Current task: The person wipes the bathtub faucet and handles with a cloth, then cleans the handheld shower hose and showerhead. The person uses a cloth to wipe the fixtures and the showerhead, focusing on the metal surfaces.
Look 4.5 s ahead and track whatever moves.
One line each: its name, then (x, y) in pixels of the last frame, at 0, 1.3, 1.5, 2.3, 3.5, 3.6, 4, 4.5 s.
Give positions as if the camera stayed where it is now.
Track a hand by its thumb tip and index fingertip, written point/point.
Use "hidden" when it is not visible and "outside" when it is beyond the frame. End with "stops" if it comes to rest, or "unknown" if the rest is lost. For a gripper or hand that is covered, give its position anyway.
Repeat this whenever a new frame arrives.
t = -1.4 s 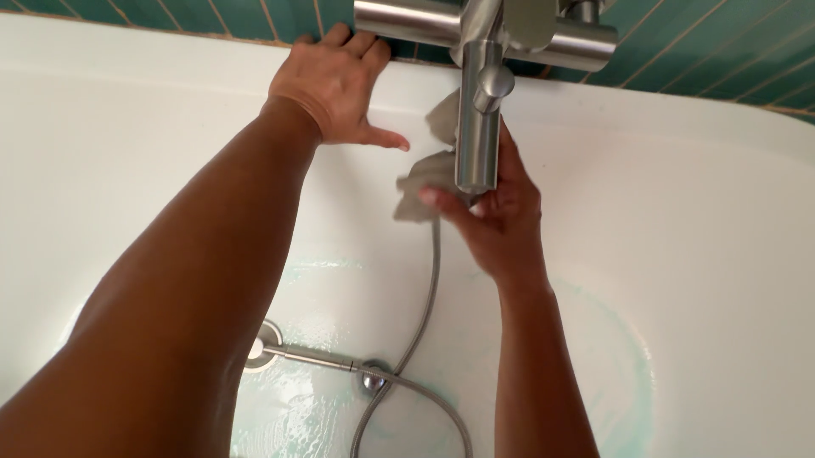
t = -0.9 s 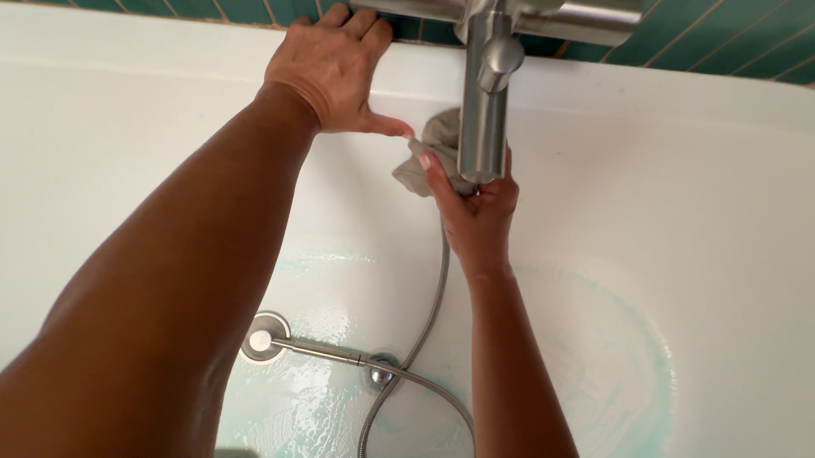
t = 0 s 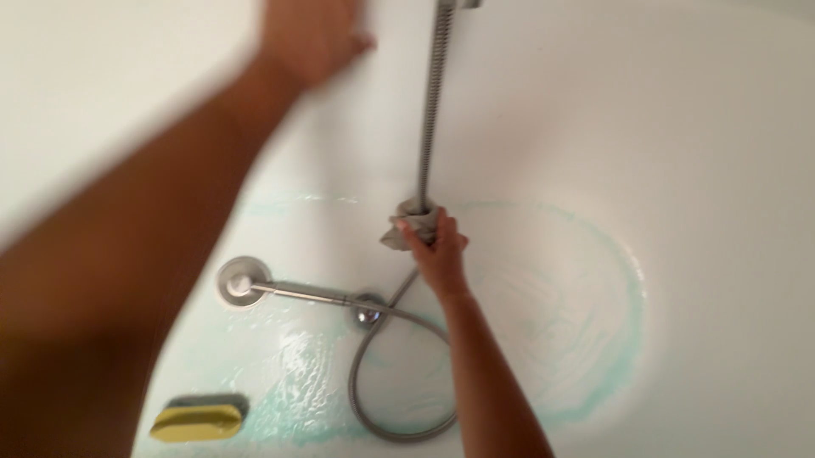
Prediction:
grey cloth: (410, 225) (391, 374) (391, 372) (458, 178) (400, 331) (401, 347) (428, 412) outside
chrome handheld showerhead with hose: (303, 294) (238, 402) (254, 414) (279, 435) (351, 439) (347, 448) (267, 456) outside
right hand: (400, 226)/(423, 214) (386, 369)/(391, 353) (384, 374)/(385, 361) (494, 171)/(457, 151) (415, 334)/(405, 328) (418, 347)/(409, 339) (436, 421)/(429, 403) outside

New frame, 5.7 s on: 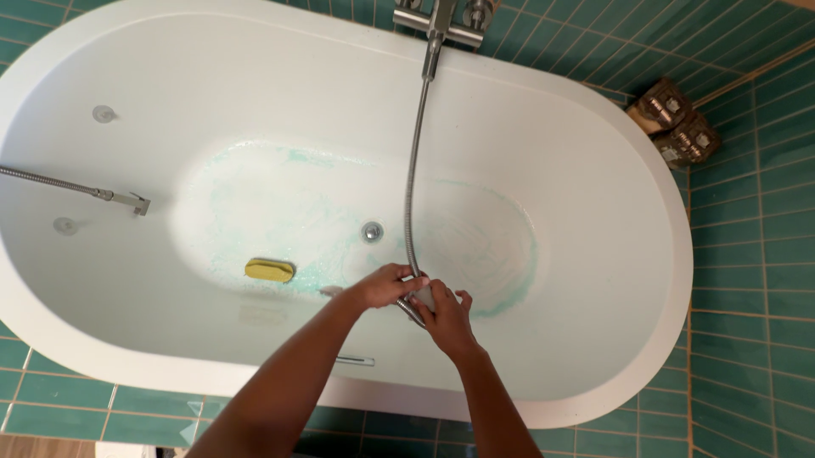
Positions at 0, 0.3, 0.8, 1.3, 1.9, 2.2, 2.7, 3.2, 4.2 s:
grey cloth: (425, 296) (421, 293) (459, 308) (499, 318) (446, 290) (457, 291) (508, 313) (464, 277) (450, 257)
chrome handheld showerhead with hose: (376, 293) (378, 295) (355, 280) (321, 279) (389, 297) (387, 302) (354, 301) (371, 292) (360, 282)
left hand: (423, 280)/(422, 282) (417, 275)/(411, 285) (383, 254)/(381, 259) (350, 234)/(351, 251) (438, 292)/(438, 273) (447, 298)/(425, 307) (406, 289)/(394, 295) (449, 302)/(446, 269) (443, 274)/(437, 265)
right hand: (418, 302)/(426, 295) (420, 302)/(422, 287) (455, 314)/(460, 303) (499, 302)/(507, 309) (453, 300)/(454, 283) (462, 305)/(466, 287) (507, 309)/(517, 301) (470, 298)/(468, 276) (462, 275)/(453, 255)

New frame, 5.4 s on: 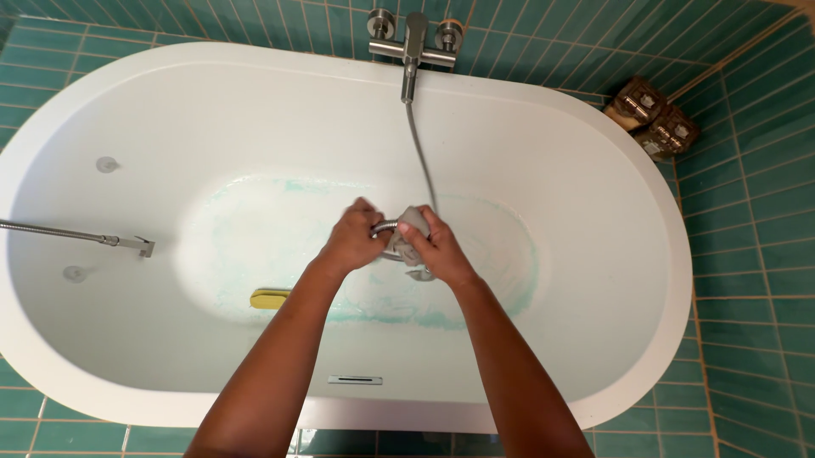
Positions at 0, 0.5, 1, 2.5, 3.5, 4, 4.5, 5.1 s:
grey cloth: (411, 233) (411, 244) (407, 259) (434, 281) (406, 266) (434, 245) (399, 267) (360, 303)
chrome handheld showerhead with hose: (397, 252) (399, 231) (398, 244) (438, 254) (434, 251) (414, 245) (410, 235) (406, 228)
left hand: (384, 236)/(379, 236) (390, 219)/(382, 231) (354, 237)/(341, 247) (406, 327)/(388, 330) (396, 313)/(397, 309) (382, 314)/(390, 305) (380, 315)/(381, 300) (366, 317)/(370, 304)
right hand: (403, 221)/(405, 222) (409, 244)/(414, 230) (404, 254)/(410, 242) (444, 256)/(430, 256) (408, 290)/(393, 270) (429, 280)/(414, 254) (409, 300)/(384, 281) (387, 318)/(357, 313)

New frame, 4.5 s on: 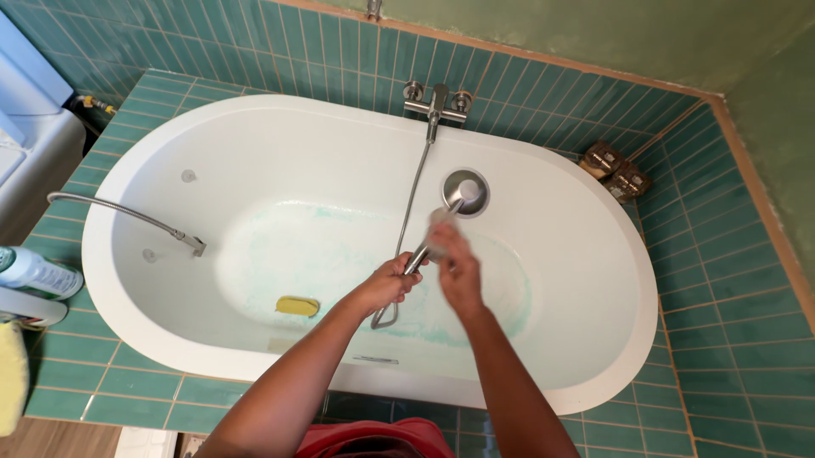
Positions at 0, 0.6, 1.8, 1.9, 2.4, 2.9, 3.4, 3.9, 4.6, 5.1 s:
grey cloth: (441, 232) (413, 254) (432, 242) (432, 239) (435, 244) (424, 253) (405, 295) (447, 262) (429, 216) (443, 210)
chrome handheld showerhead with hose: (446, 219) (443, 213) (437, 196) (437, 195) (430, 207) (414, 214) (389, 208) (400, 217) (416, 236) (417, 234)
left hand: (420, 277)/(420, 268) (410, 277)/(413, 270) (413, 270)/(415, 259) (410, 271)/(412, 261) (415, 258)/(415, 260) (413, 217)/(420, 222) (393, 202)/(398, 216) (404, 227)/(400, 225) (424, 242)/(417, 239) (424, 244)/(416, 238)
right hand: (445, 258)/(431, 238) (429, 269)/(411, 259) (423, 221)/(423, 223) (424, 219)/(422, 221) (408, 247)/(421, 232) (397, 259)/(406, 236) (397, 302)/(408, 276) (432, 269)/(453, 251) (437, 233)/(414, 213) (429, 214)/(415, 200)

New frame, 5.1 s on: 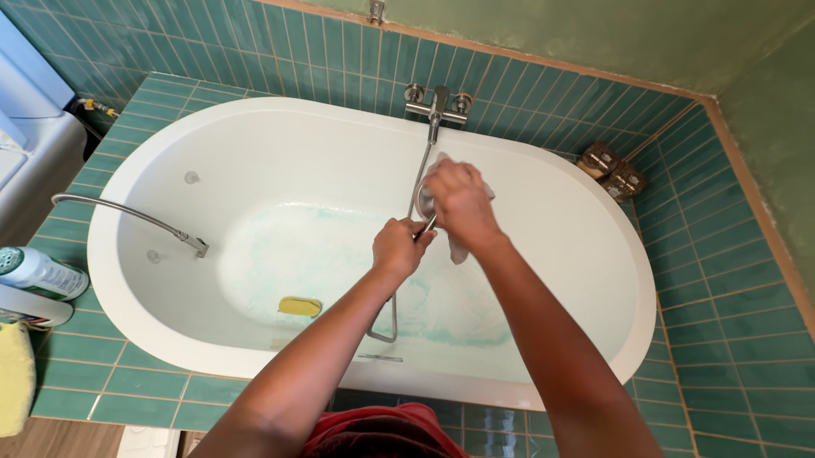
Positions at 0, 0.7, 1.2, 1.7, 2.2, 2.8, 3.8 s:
grey cloth: (453, 201) (449, 208) (456, 233) (447, 269) (512, 236) (514, 237) (476, 200)
chrome handheld showerhead with hose: (427, 226) (427, 227) (433, 227) (434, 226) (422, 222) (430, 231) (438, 249)
left hand: (433, 235)/(425, 231) (434, 236)/(428, 231) (433, 239)/(427, 235) (431, 240)/(425, 234) (422, 232)/(417, 233) (425, 241)/(422, 243) (431, 258)/(429, 255)
right hand: (439, 205)/(427, 191) (441, 210)/(429, 203) (471, 226)/(471, 204) (466, 245)/(467, 227) (531, 221)/(513, 210) (524, 224)/(505, 228) (484, 223)/(478, 201)

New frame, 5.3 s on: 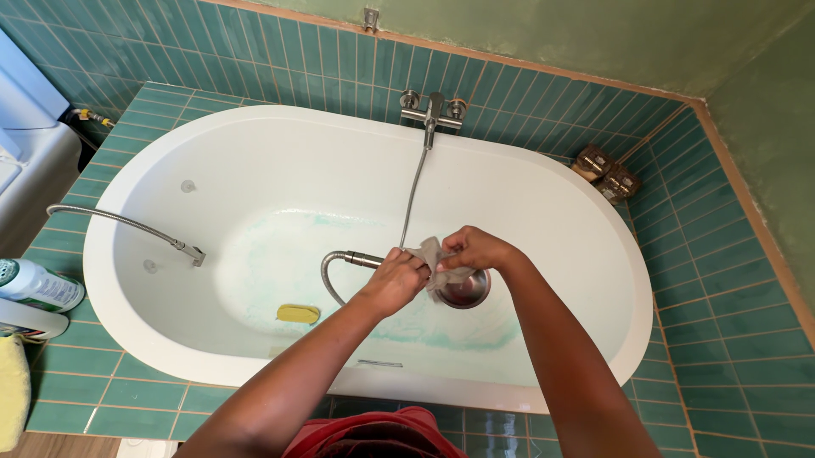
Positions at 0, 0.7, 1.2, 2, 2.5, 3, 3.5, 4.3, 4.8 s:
grey cloth: (441, 265) (463, 298) (447, 284) (441, 285) (433, 296) (465, 272) (470, 286) (461, 266) (460, 261)
chrome handheld showerhead with hose: (427, 272) (433, 280) (428, 291) (426, 291) (425, 291) (430, 286) (430, 273) (446, 253) (440, 251)
left hand: (422, 281)/(423, 279) (425, 286)/(427, 279) (424, 298)/(429, 292) (416, 299)/(420, 289) (416, 298)/(419, 288) (417, 292)/(417, 285) (416, 279)/(416, 271) (435, 270)/(427, 262) (435, 273)/(424, 270)
right hand: (440, 269)/(450, 265) (475, 267)/(469, 261) (448, 287)/(450, 284) (440, 290)/(445, 284) (439, 288)/(448, 284) (461, 271)/(459, 271) (477, 260)/(471, 259) (455, 262)/(455, 257) (450, 259)/(449, 259)

